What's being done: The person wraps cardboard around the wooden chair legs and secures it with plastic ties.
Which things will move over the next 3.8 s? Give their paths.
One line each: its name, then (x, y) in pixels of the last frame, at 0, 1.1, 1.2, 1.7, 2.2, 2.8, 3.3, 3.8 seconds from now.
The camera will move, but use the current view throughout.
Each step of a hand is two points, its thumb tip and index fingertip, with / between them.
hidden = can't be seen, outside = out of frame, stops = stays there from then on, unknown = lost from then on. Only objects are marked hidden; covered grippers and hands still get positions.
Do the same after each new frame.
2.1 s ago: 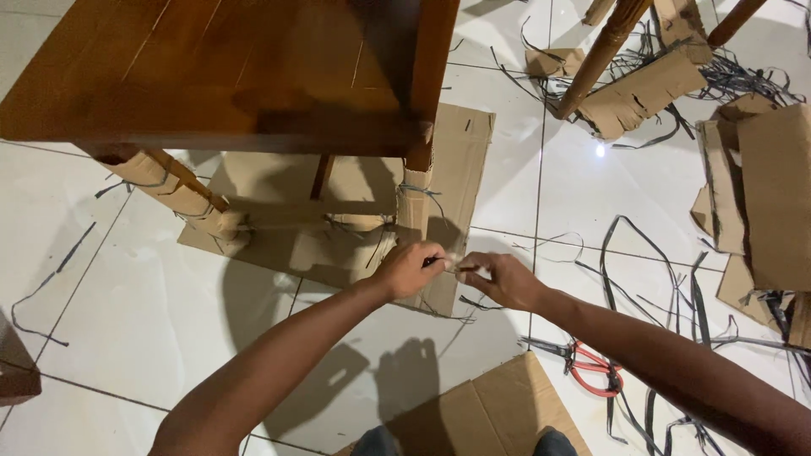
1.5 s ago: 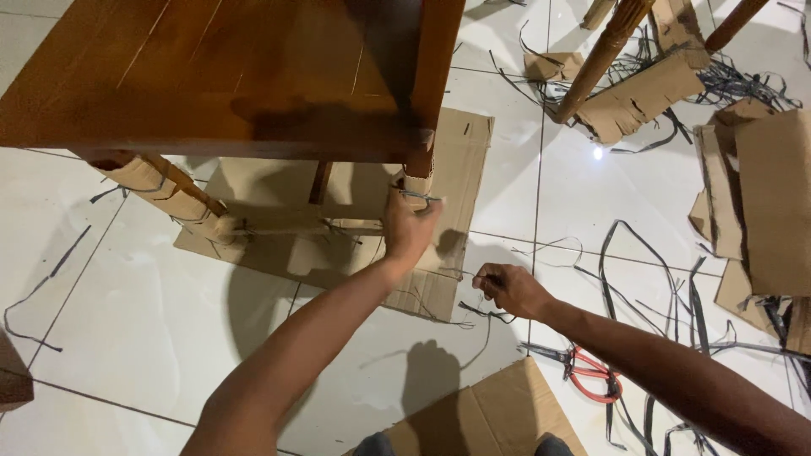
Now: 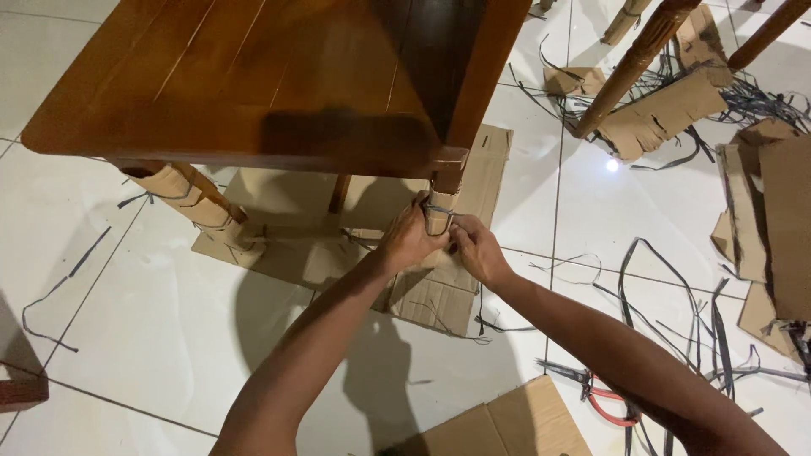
thin dark plastic tie: (446, 229) (432, 232) (432, 232) (432, 234) (426, 232) (409, 238) (432, 263) (434, 261)
left hand: (453, 229)/(431, 195) (423, 224)/(425, 225) (415, 223)/(420, 220) (414, 225)/(415, 221) (426, 217)/(428, 215) (400, 232)/(396, 232) (420, 261)/(412, 260) (437, 254)/(436, 255)
right hand: (450, 225)/(442, 219) (415, 240)/(431, 224) (412, 240)/(426, 223) (418, 243)/(421, 215) (424, 248)/(424, 217) (421, 247)/(446, 233) (454, 261)/(452, 270) (431, 285)/(431, 273)

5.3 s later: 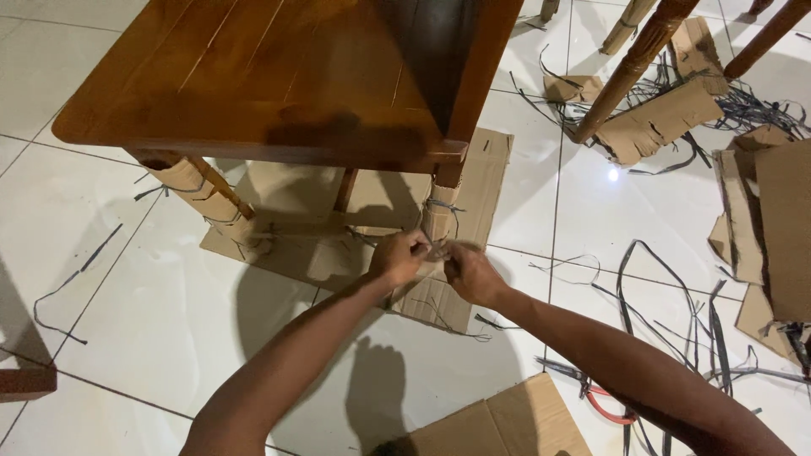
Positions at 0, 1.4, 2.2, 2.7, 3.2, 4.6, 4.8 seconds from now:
right hand: (442, 260)/(439, 253) (448, 253)/(451, 253) (449, 242)/(447, 238) (444, 247)/(444, 245) (444, 253)/(443, 247) (445, 259)/(444, 255) (446, 259)/(446, 257)

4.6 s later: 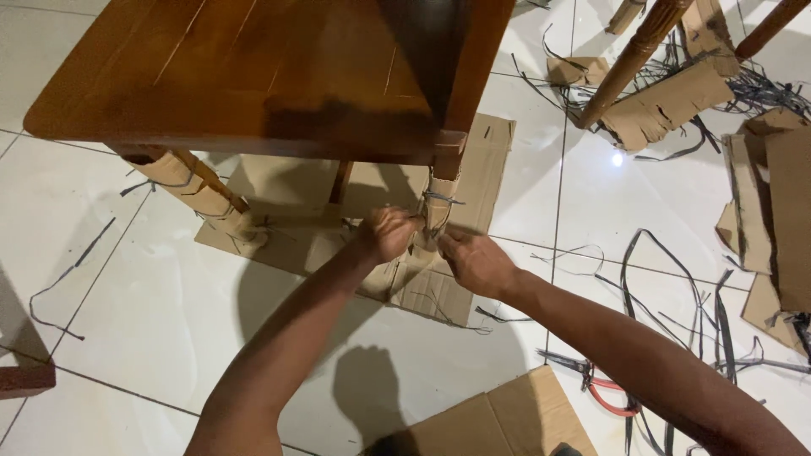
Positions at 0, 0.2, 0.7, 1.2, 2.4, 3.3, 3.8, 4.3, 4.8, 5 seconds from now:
left hand: (416, 230)/(414, 227) (415, 230)/(414, 226) (420, 225)/(424, 220) (418, 243)/(424, 236) (429, 232)/(427, 228) (423, 228)/(420, 243) (422, 230)/(422, 246) (423, 234)/(418, 246) (425, 231)/(422, 235) (417, 228)/(421, 230)
right hand: (440, 251)/(439, 248) (441, 252)/(441, 249) (451, 252)/(452, 253) (453, 249)/(442, 253) (431, 239)/(436, 240) stops

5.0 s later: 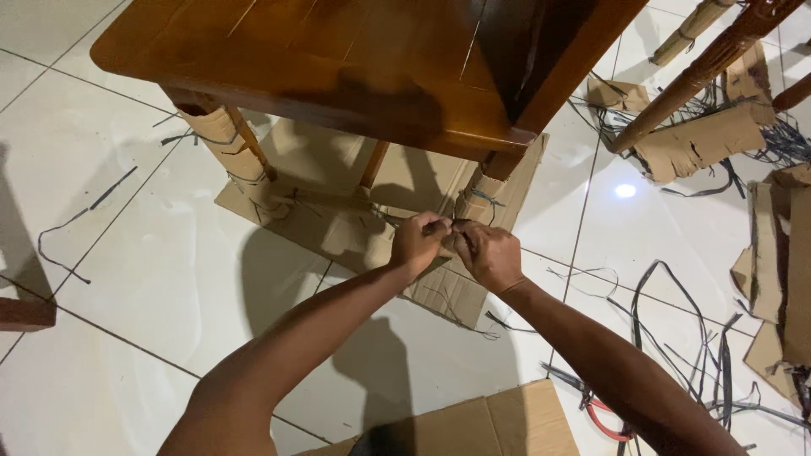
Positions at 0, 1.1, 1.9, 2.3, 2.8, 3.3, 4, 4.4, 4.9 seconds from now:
thin dark plastic tie: (514, 329) (514, 329) (514, 329) (514, 329) (514, 329) (553, 336) (545, 286) (498, 252) (474, 239)
left hand: (445, 222)/(447, 225) (447, 225)/(450, 221) (445, 220)/(445, 221) (439, 220)/(443, 217) (453, 234)/(451, 242) (451, 243)/(429, 255) (462, 273)/(440, 258) (454, 266)/(438, 273) (442, 256)/(434, 257)
right hand: (456, 234)/(465, 240) (463, 237)/(466, 238) (473, 260)/(470, 261) (480, 321)/(483, 315) (590, 336)/(593, 340) (571, 349)/(567, 351) (537, 271)/(530, 261) (481, 254)/(485, 238) (459, 231)/(453, 212)

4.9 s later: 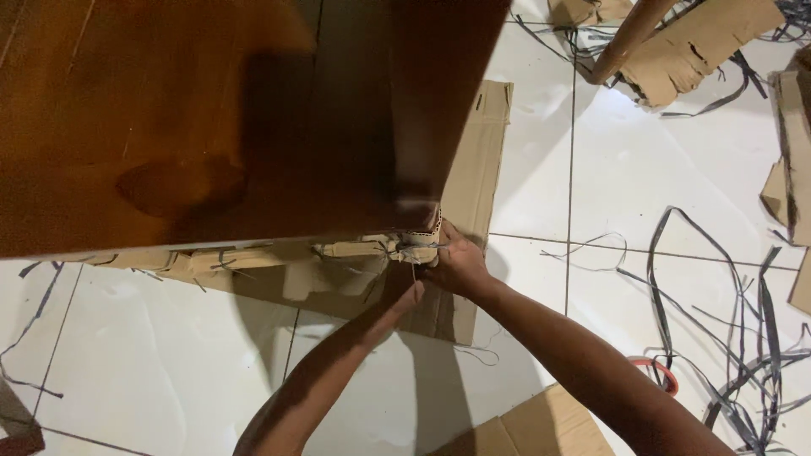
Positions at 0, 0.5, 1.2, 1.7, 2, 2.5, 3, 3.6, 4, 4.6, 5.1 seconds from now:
thin dark plastic tie: (438, 263) (434, 267) (442, 282) (439, 266) (427, 268) (428, 266) (416, 273) (422, 292) (412, 312) (401, 319) (407, 305)
left hand: (418, 268)/(412, 269) (408, 239)/(405, 242) (410, 265)/(421, 273) (419, 268)/(405, 256) (409, 257)/(399, 268) (394, 265)/(394, 273) (399, 280)/(396, 264) (410, 285)/(411, 281) (413, 289)/(414, 286) (418, 291)/(420, 296) (411, 286)/(416, 285)
right hand: (418, 257)/(407, 236) (446, 256)/(443, 258) (464, 268)/(466, 262) (461, 249)/(460, 254) (458, 241)/(454, 252) (449, 250)/(451, 256) (433, 259)/(438, 265) (442, 295)/(440, 291) (429, 318)/(430, 319) (419, 330)/(417, 324) (411, 286)/(416, 291)

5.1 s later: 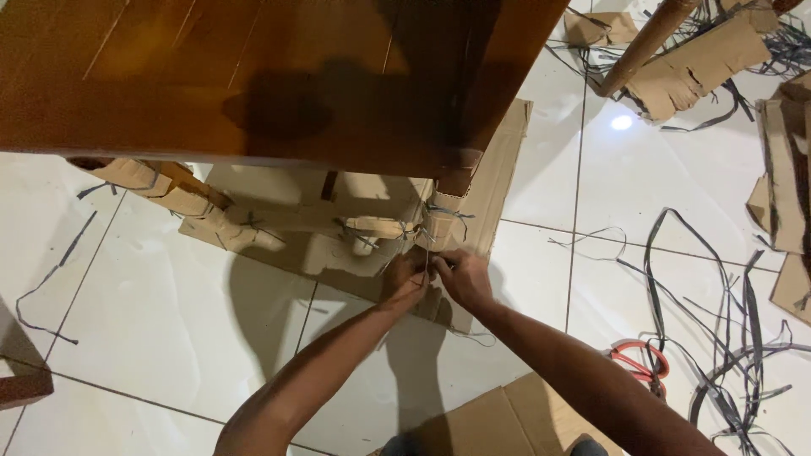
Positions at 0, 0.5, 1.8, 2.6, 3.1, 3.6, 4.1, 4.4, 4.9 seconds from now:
left hand: (428, 259)/(431, 262) (403, 276)/(412, 267) (429, 261)/(428, 269) (419, 262)/(414, 260) (436, 275)/(437, 262) (429, 260)/(427, 268) (398, 265)/(421, 261) (412, 267)/(410, 248) (426, 245)/(417, 253)
right hand: (428, 259)/(431, 266) (431, 265)/(432, 269) (435, 274)/(436, 267) (440, 265)/(441, 268) (439, 267)/(440, 262) (439, 268)/(435, 266) (436, 270)/(434, 266) (441, 274)/(439, 272) (452, 281)/(449, 274)

